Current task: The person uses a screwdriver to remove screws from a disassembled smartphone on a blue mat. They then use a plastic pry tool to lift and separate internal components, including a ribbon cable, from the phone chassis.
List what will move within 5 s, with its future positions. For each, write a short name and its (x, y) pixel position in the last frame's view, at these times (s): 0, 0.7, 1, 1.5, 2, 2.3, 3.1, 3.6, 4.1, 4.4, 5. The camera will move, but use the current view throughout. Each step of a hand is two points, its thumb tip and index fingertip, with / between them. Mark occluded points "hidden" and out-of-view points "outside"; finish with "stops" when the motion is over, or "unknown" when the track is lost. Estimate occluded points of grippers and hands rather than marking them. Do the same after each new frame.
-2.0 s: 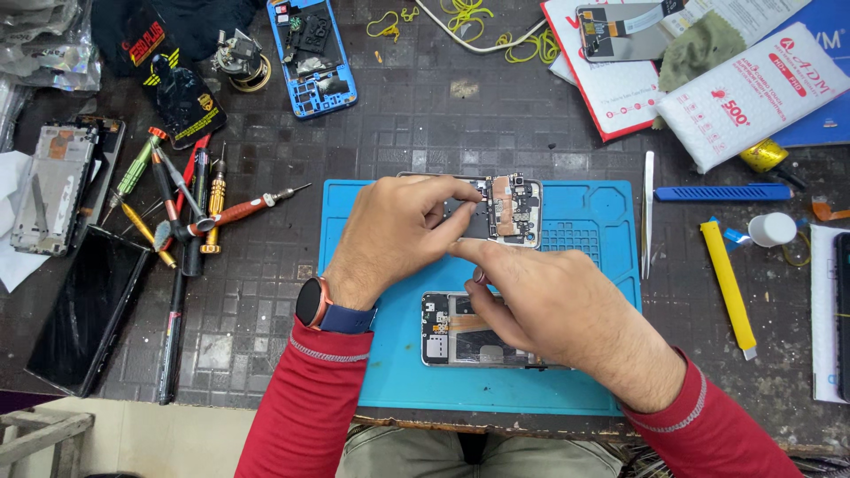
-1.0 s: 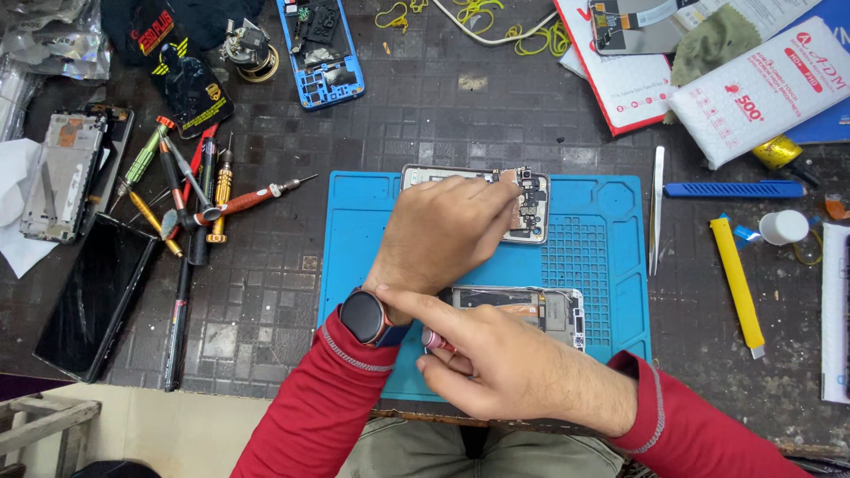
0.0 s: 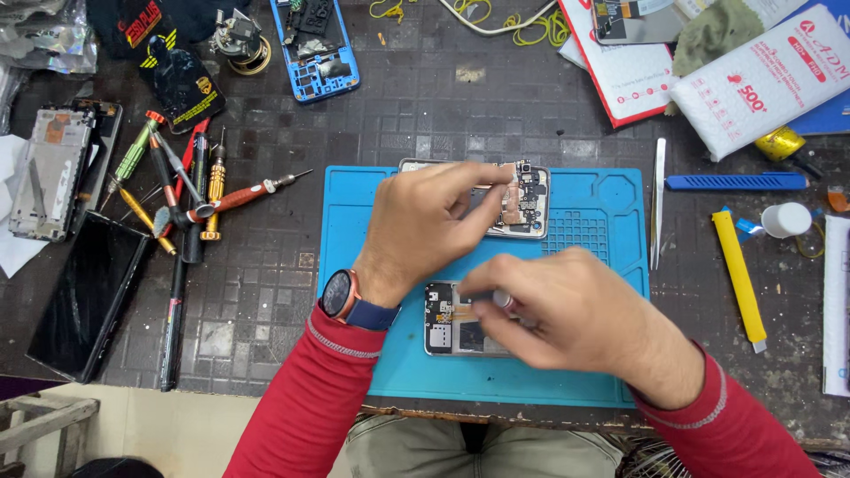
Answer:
white phone chassis with copper ribbon cable: (502, 319) (501, 320) (501, 317) (502, 302) (512, 276) (517, 268) (531, 314) (495, 314) (514, 318) stops
pink screwdriver: (509, 303) (510, 283) (511, 275) (512, 262) (549, 229) (558, 228) (718, 170) (691, 172) (679, 167) stops
blue utility knife: (736, 182) (736, 182) (736, 182) (736, 182) (736, 182) (736, 182) (733, 180) (732, 179) (711, 177) (720, 178) (707, 179)
black speaker module: (440, 319) (440, 319) (440, 319) (459, 279) (491, 220) (492, 206) (529, 236) (519, 240) (508, 247) (509, 251) (511, 255)
left hand: (500, 192)/(507, 170) (475, 166)/(477, 148) (470, 163)/(472, 144) (463, 156)/(464, 139) (483, 199)/(466, 208) (497, 220)/(487, 228) (512, 227)/(520, 248) (513, 210)/(549, 243) (493, 191)/(556, 243) (481, 183)/(558, 248) (487, 189)/(558, 253)
right hand: (481, 316)/(473, 290) (478, 370)/(481, 282) (472, 360)/(486, 287) (475, 338)/(506, 216) (484, 293)/(539, 220) (495, 279)/(540, 211) (679, 177)/(709, 155) (717, 206)/(729, 171) (703, 198)/(722, 171) (711, 189)/(724, 162) (721, 182)/(728, 178)

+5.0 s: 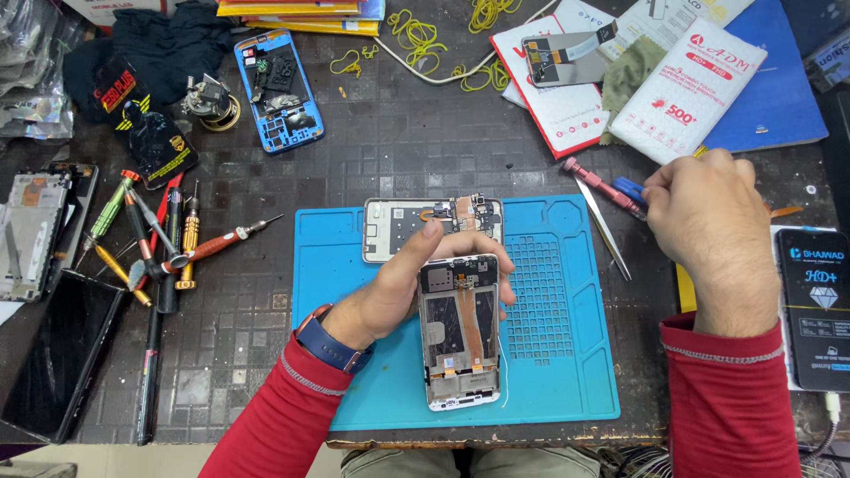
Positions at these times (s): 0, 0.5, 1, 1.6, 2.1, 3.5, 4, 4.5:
white phone chassis with copper ribbon cable: (460, 332) (469, 339) (491, 349) (501, 344) (498, 354) (500, 344) stops
blue utility knife: (637, 194) (655, 156) (634, 193) (669, 212) (619, 215) (609, 221) (604, 260) (618, 254)
black speaker module: (458, 275) (456, 278) (454, 297) (445, 306) (441, 326) (430, 345) stops
left hand: (430, 217)/(505, 270) (451, 226)/(499, 268) (478, 270)/(492, 274) (468, 272)/(474, 274) (485, 306)/(509, 294) (472, 307)/(473, 310) (475, 309)/(486, 303) (476, 309)/(489, 297)
right hand: (651, 195)/(657, 192) (668, 143)/(672, 139) (642, 180)/(609, 156) (755, 271)/(616, 169) (630, 254)/(592, 181) (627, 242)/(574, 188) (601, 268)/(570, 248) (629, 261)/(604, 240)

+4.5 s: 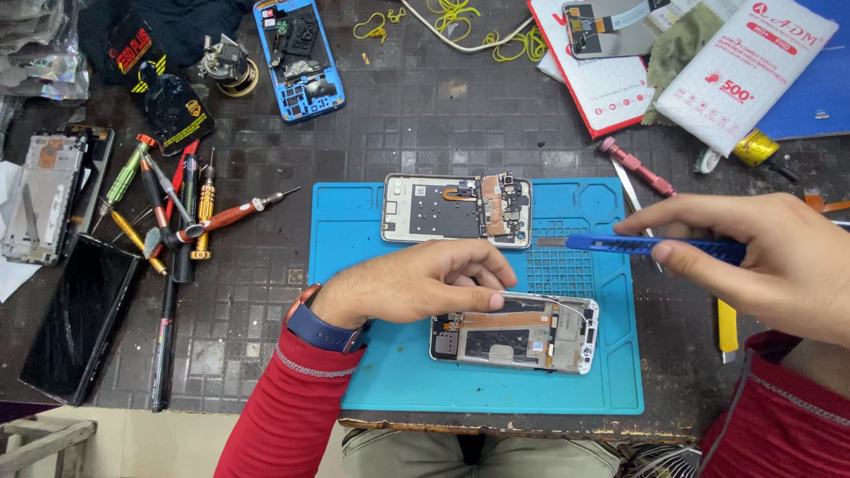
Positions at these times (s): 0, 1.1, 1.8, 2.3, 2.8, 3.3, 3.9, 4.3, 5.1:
blue utility knife: (653, 247) (613, 249) (596, 305) (583, 347) (550, 376) (547, 379) (546, 396) (541, 395) (538, 392)
left hand: (496, 299)/(509, 286) (521, 300)/(500, 292) (514, 300)/(501, 283) (517, 297)/(502, 286) (516, 297)/(501, 286) (517, 297)/(501, 288) (518, 297)/(502, 286) (518, 298)/(502, 287) (498, 276)/(484, 265)
right hand: (663, 255)/(635, 231) (615, 262)/(571, 229) (546, 317)/(482, 290) (514, 363)/(497, 344) (475, 381)/(473, 361) (470, 384)/(467, 356) (461, 387)/(464, 371) (462, 385)/(466, 378) (474, 376)/(479, 378)

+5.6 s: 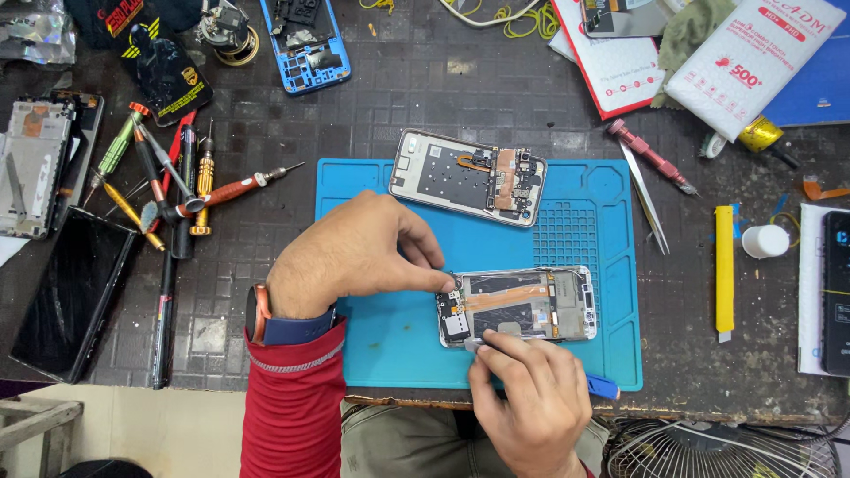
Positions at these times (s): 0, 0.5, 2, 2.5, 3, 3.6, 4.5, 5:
black speaker module: (453, 311) (455, 309) (424, 151) (430, 161) (428, 162) (428, 161) (454, 170) (463, 169)
left hand: (443, 289)/(432, 267) (437, 291)/(441, 273) (397, 137)/(400, 131) (403, 142)/(409, 137) (398, 141)/(400, 132) (394, 142)/(394, 132) (425, 156)/(427, 150) (432, 157)/(435, 149)

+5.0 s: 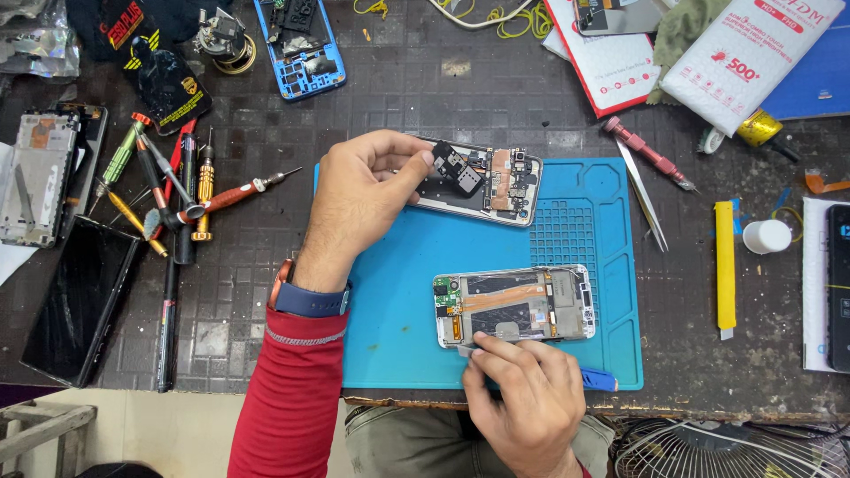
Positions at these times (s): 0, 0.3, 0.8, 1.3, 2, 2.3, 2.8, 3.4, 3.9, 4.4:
blue utility knife: (543, 368) (543, 368) (543, 367) (544, 366) (544, 366) (544, 367) (545, 367) (544, 367) (543, 368) (616, 375)
black speaker module: (456, 169) (430, 161) (417, 146) (454, 160) (430, 141) (444, 147) (418, 140) (427, 145) (431, 152) (431, 155)
left hand: (426, 157)/(429, 150) (401, 146)/(402, 143) (385, 134)/(387, 129) (423, 150)/(426, 146) (398, 132)/(400, 128) (416, 139)/(416, 133) (391, 132)/(391, 129) (396, 136)/(394, 134) stops

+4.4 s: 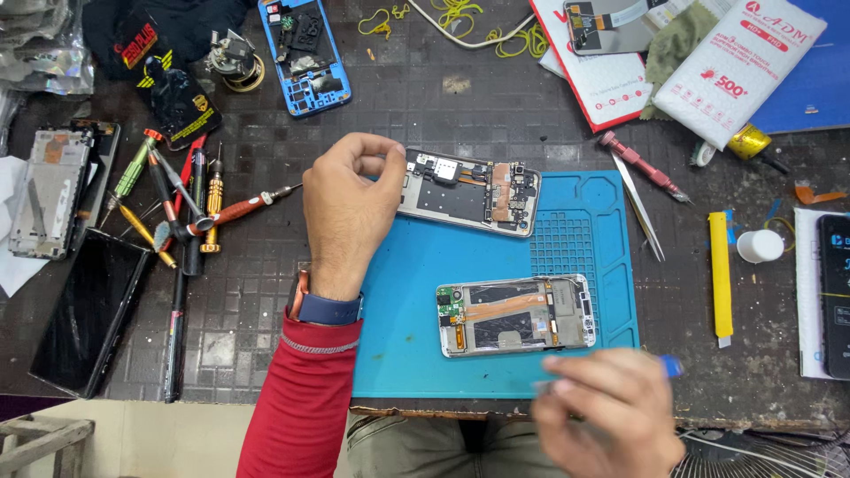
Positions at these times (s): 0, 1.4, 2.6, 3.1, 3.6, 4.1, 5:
white phone chassis with copper ribbon cable: (515, 316) (517, 317) (522, 314) (486, 230) (514, 261) (516, 285) (502, 283)
blue utility knife: (615, 376) (714, 155) (716, 153) (634, 195) (589, 237) (600, 261) (620, 304)
left hand: (398, 149)/(394, 150) (533, 351)/(518, 276) (554, 307)/(562, 275) (495, 202)/(517, 189) (466, 181)/(536, 191) (485, 191)/(560, 223) (476, 187)/(549, 238)
right hand: (548, 369)/(568, 374) (685, 140)/(696, 145) (684, 139)/(695, 145) (597, 174)/(613, 171) (544, 229)/(559, 177) (520, 276)/(519, 256) (562, 341)/(581, 330)

